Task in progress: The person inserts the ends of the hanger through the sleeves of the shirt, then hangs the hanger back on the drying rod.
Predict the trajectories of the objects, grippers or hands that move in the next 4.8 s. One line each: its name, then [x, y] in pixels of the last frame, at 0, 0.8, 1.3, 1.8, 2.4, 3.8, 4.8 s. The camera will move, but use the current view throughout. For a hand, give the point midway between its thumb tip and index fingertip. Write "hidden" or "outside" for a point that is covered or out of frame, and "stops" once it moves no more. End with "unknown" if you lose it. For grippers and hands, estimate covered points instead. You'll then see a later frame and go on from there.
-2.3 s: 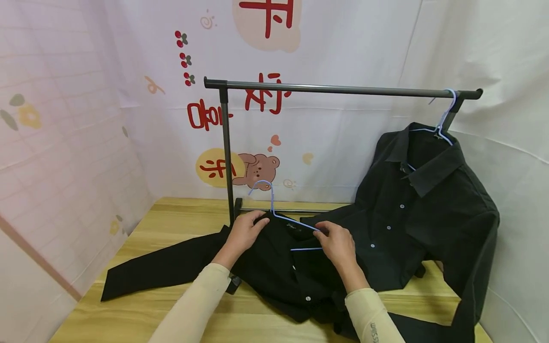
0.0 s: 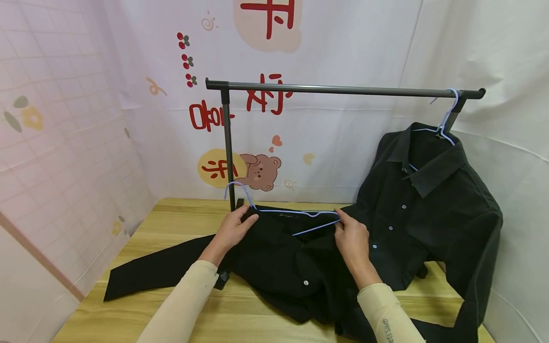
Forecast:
black button-up shirt: [290, 270] [290, 269] [291, 272] [292, 272] [289, 264] [275, 248] [274, 233]
light blue wire hanger: [257, 210] [264, 210] [263, 211] [274, 213] [298, 197] [257, 182] [229, 163]
left hand: [257, 214] [263, 218] [263, 218] [273, 218] [234, 217] [229, 194] [206, 184]
right hand: [339, 216] [324, 217] [328, 215] [307, 225] [329, 217] [337, 225] [391, 209]

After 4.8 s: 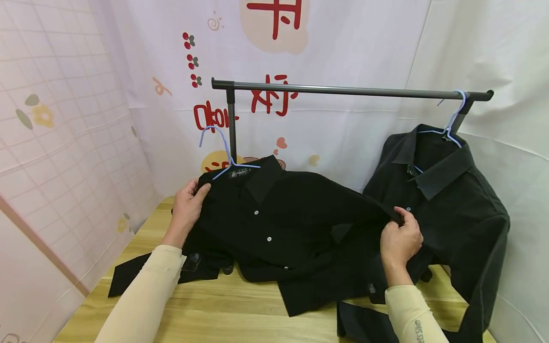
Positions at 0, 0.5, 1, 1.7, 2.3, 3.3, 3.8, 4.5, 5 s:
black button-up shirt: [276, 236] [274, 244] [274, 250] [283, 256] [298, 253] [313, 241] [315, 242] [307, 241] [306, 243]
light blue wire hanger: [232, 164] [249, 178] [263, 190] [289, 201] [338, 189] [383, 180] [387, 180] [389, 178] [384, 179]
left hand: [208, 184] [223, 195] [236, 201] [239, 207] [213, 237] [223, 236] [249, 252] [209, 218] [290, 319]
right hand: [398, 215] [354, 210] [326, 213] [336, 241] [379, 241] [397, 237] [403, 237] [399, 235] [394, 234]

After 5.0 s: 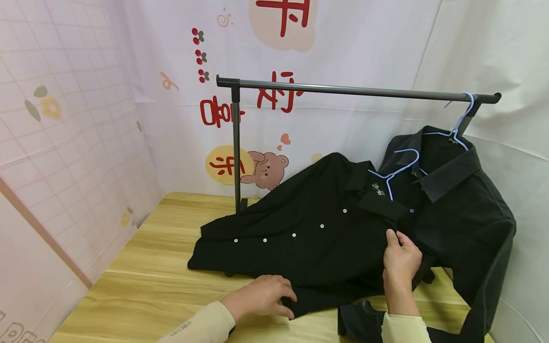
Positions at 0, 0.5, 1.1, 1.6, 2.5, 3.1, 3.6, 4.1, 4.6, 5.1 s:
black button-up shirt: [311, 238] [310, 240] [307, 246] [308, 249] [303, 249] [303, 249] [303, 249] [303, 248] [301, 248] [295, 243]
light blue wire hanger: [388, 177] [388, 177] [390, 183] [391, 182] [392, 181] [391, 180] [391, 179] [387, 178] [378, 173] [356, 152]
left hand: [294, 312] [276, 292] [180, 273] [197, 263] unknown
right hand: [396, 231] [397, 230] [396, 235] [396, 237] [396, 235] [395, 234] [397, 234] [394, 233] [388, 227] [378, 211]

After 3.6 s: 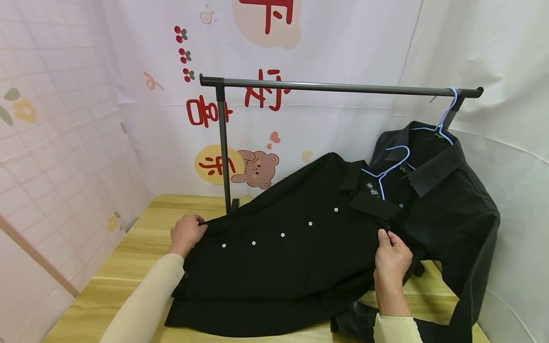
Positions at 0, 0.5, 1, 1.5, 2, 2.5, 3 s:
black button-up shirt: [294, 248] [294, 247] [292, 247] [285, 242] [277, 236] [261, 225] [254, 239]
light blue wire hanger: [379, 175] [376, 175] [366, 170] [344, 150] [311, 128] [271, 104] [246, 124]
left hand: [204, 222] [223, 185] [229, 181] stops
right hand: [386, 230] [383, 229] [377, 224] [367, 207] [344, 186] [308, 158] [284, 170]

